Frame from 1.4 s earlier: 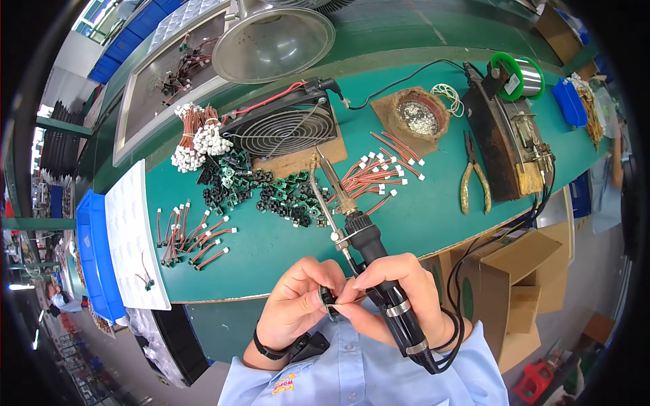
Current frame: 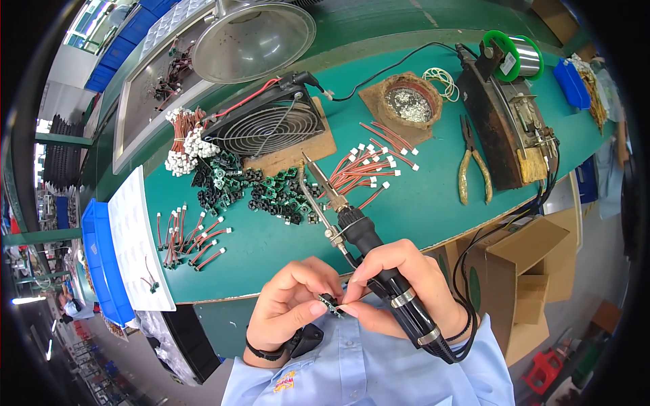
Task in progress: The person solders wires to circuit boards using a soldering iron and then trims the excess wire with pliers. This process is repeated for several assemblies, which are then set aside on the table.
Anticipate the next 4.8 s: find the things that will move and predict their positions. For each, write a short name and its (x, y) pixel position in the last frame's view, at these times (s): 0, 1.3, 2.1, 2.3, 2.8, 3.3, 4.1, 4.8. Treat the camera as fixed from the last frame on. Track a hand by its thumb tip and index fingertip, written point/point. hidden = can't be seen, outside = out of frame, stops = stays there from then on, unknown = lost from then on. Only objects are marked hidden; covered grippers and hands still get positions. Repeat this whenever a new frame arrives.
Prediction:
black soldering iron: (374, 254) (392, 295) (394, 294) (394, 293) (394, 294) (396, 293) (464, 267) (492, 206)
small green circuit board with red wire lead: (331, 304) hidden (310, 244) (310, 244) (310, 246) (312, 245) (315, 260) (281, 268)
right hand: (349, 307)/(361, 272) (386, 322)/(388, 300) (390, 323)/(393, 300) (389, 323)/(392, 301) (388, 323)/(393, 301) (393, 323)/(396, 302) (446, 319)/(472, 279) (472, 198)/(492, 184)

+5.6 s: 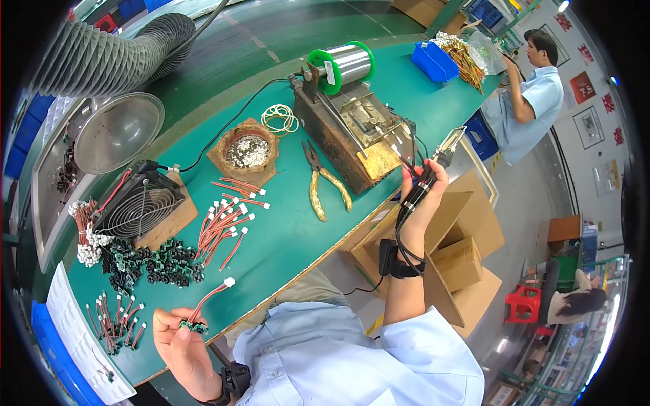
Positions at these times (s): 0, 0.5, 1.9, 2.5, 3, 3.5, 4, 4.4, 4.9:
black soldering iron: (422, 183) (325, 216) (293, 324) (325, 281) (340, 277) (329, 288) (299, 261) (297, 280) (285, 279)
small green circuit board with red wire lead: (194, 324) (205, 306) (204, 303) (204, 305) (206, 306) (203, 309) (215, 312) (216, 310) (206, 293)
left hand: (183, 329)/(175, 320) (189, 314)/(182, 311) (199, 309)/(188, 309) (194, 310)/(187, 310) (197, 312)/(186, 311) (191, 314)/(185, 313) (207, 314)/(200, 315) (208, 311)/(202, 311) (207, 318)/(190, 303)
right hand: (405, 171)/(431, 160) (317, 242)/(341, 194) (304, 352)/(295, 327) (357, 322)/(336, 275) (380, 300)/(344, 266) (356, 323)/(335, 274) (296, 296)/(303, 254) (298, 313)/(301, 285) (283, 310)/(286, 281)

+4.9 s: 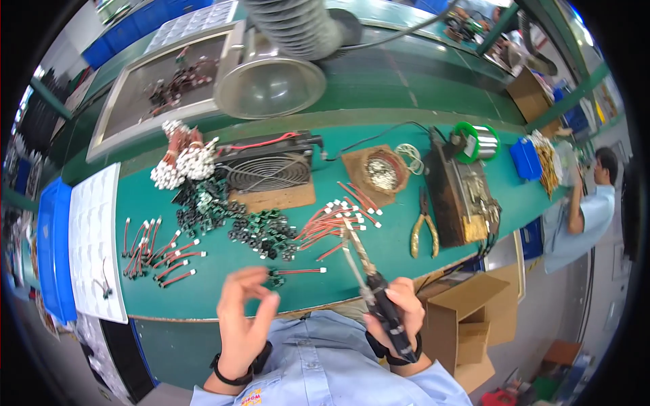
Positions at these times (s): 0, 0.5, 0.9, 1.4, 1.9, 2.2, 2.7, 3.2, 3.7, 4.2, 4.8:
black soldering iron: (378, 290) (256, 259) (317, 288) (315, 289) (323, 292) (325, 292) (324, 291) (325, 291) (330, 290) stops
yellow-handled pliers: (424, 219) (424, 219) (421, 218) (389, 278) (391, 274) (393, 276) (395, 275) (395, 272) (395, 263) (421, 277) (393, 293)
left hand: (275, 296)/(265, 277) (286, 290)/(279, 260) (325, 307)/(327, 284) (328, 300)/(322, 289) (335, 302)/(321, 288) (335, 302)/(323, 287) (333, 302)/(322, 286) (335, 302)/(324, 287) (339, 303)/(333, 290) stops
right hand: (357, 316)/(383, 292) (341, 368)/(334, 351) (409, 235)/(424, 232) (394, 294)/(413, 294) (395, 296)/(422, 294) (396, 295)/(422, 295) (399, 295)/(423, 295) (400, 293)/(423, 289) (402, 292)/(426, 285) (423, 307)/(442, 298) (396, 312)/(418, 306)

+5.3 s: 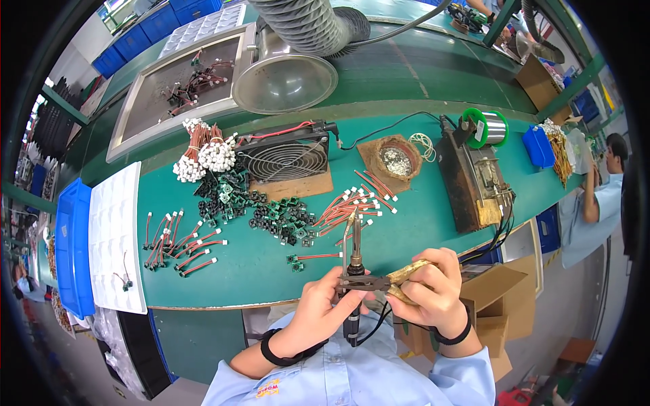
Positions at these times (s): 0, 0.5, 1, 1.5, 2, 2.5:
black soldering iron: (354, 271) (355, 279) (375, 269) (379, 263) (387, 265) (394, 271)
yellow-handled pliers: (387, 283) (392, 276) (435, 224) stops
left hand: (360, 291)/(365, 273) (360, 294)/(364, 283) (376, 284)/(380, 266) (361, 274)/(357, 273) (363, 263)/(354, 264) (372, 248)/(367, 245)
right hand: (392, 295)/(411, 292) (398, 284)/(417, 282) (377, 295)/(375, 277) (370, 292)/(360, 276) (380, 293)/(361, 285) (388, 299)/(365, 302)

